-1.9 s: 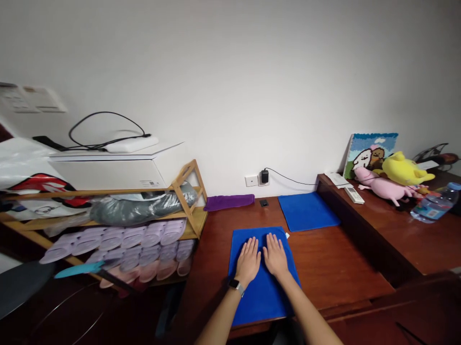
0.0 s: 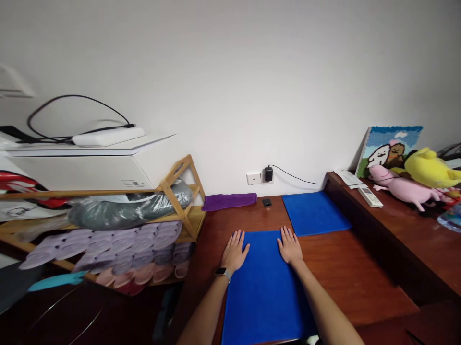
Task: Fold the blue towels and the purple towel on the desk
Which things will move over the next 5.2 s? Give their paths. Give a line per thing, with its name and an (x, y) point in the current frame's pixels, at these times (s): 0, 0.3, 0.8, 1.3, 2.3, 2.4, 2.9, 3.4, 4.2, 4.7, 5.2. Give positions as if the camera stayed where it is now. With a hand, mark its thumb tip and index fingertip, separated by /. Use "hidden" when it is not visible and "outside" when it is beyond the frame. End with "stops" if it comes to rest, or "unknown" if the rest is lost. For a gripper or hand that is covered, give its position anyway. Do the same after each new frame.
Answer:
left hand: (248, 244)/(244, 231) (248, 244)/(243, 232) (257, 255)/(258, 241) (234, 267)/(232, 251) (237, 273)/(242, 262) (251, 260)/(254, 249) (249, 245)/(245, 233) (255, 250)/(254, 237) (264, 283)/(265, 263) (246, 299)/(243, 276) (260, 285)/(259, 266)
right hand: (278, 239)/(282, 228) (279, 239)/(282, 228) (265, 250)/(266, 237) (292, 257)/(290, 244) (309, 273)/(303, 263) (292, 260)/(288, 249) (276, 241)/(280, 230) (269, 245)/(271, 232) (271, 278)/(270, 260) (290, 285)/(293, 266) (271, 280)/(273, 261)

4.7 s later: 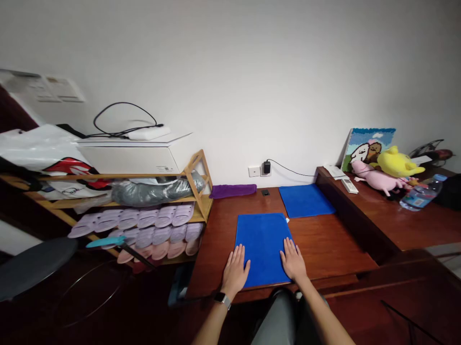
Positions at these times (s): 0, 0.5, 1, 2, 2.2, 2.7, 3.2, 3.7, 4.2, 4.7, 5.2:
blue towel: (264, 247) (264, 247) (264, 247) (264, 247) (264, 247) (264, 247) (264, 247) (260, 252) (269, 247) (271, 246) (303, 238)
left hand: (248, 260)/(244, 245) (258, 251)/(258, 238) (248, 252)/(245, 239) (257, 225)/(255, 216) (251, 226)/(247, 216) (260, 248)/(260, 235) (235, 253)/(233, 241) (218, 244)/(217, 234) (220, 237)/(221, 234) (254, 214)/(253, 213) (276, 213)/(273, 215)
right hand: (282, 251)/(285, 240) (267, 246)/(268, 235) (277, 244)/(281, 233) (264, 221)/(265, 213) (273, 222)/(276, 214) (263, 245)/(265, 234) (274, 246)/(276, 235) (273, 240)/(268, 228) (298, 240)/(297, 235) (302, 227)/(301, 230) (336, 215)/(331, 214)

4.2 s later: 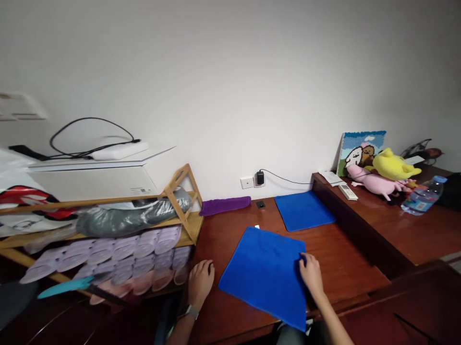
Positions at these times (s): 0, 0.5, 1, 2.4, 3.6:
blue towel: (268, 270) (271, 268) (305, 258) (303, 211) (303, 211)
purple towel: (225, 205) (225, 205) (225, 205) (225, 205) (240, 226)
left hand: (212, 263)/(213, 259) (250, 230)/(249, 229) (273, 230)/(270, 233) (213, 256)/(215, 247) (220, 246)/(211, 237)
right hand: (301, 258)/(299, 252) (303, 242)/(303, 245) (338, 226)/(333, 226) (238, 219)/(233, 217) (234, 181)/(230, 179)

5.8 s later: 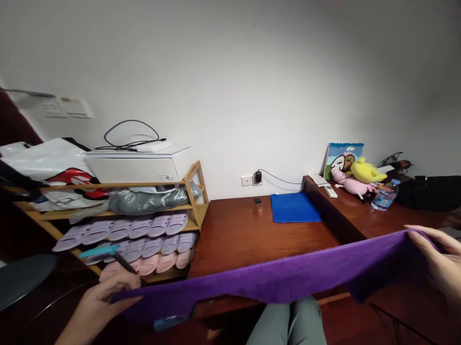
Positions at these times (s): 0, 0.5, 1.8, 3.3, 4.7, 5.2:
purple towel: (277, 278) (256, 268) (256, 259) (256, 259) (253, 263) (254, 263)
right hand: (407, 232)/(406, 228) (321, 215)/(319, 217) (300, 232)/(301, 225) (267, 239)/(266, 231) (311, 219)/(312, 222) (311, 219)/(311, 222)

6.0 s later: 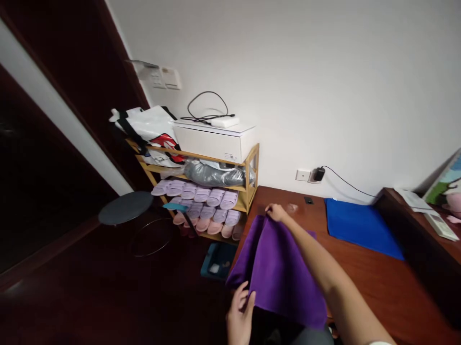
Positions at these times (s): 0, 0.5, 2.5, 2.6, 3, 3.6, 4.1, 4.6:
purple towel: (281, 270) (264, 267) (387, 316) outside (324, 240) (320, 246) stops
left hand: (253, 295)/(249, 285) (232, 287)/(230, 289) unknown
right hand: (270, 212)/(267, 211) (259, 219)/(258, 217) outside outside/(447, 263) (336, 219)/(334, 218) (324, 282)/(322, 265) (327, 300)/(324, 283) (327, 299)/(325, 281)

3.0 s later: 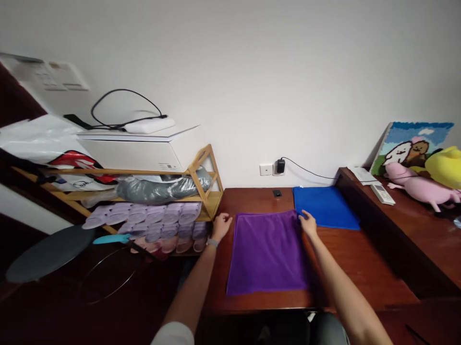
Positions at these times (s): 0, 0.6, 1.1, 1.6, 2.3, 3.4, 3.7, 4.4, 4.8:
purple towel: (268, 249) (259, 261) stops
left hand: (237, 215)/(233, 217) (235, 278)/(238, 273) (224, 295)/(227, 290) (239, 297)/(241, 276) (246, 240)/(242, 229) (252, 242)/(249, 230) (250, 236)/(247, 227) (244, 232)/(241, 222) (243, 225)/(241, 216)
right hand: (297, 212)/(297, 210) (294, 278)/(292, 260) (297, 297)/(294, 279) (297, 295)/(295, 276) (287, 238)/(291, 228) (273, 240)/(276, 229) (286, 235)/(289, 225) (283, 231)/(286, 222) (276, 223)/(278, 214)

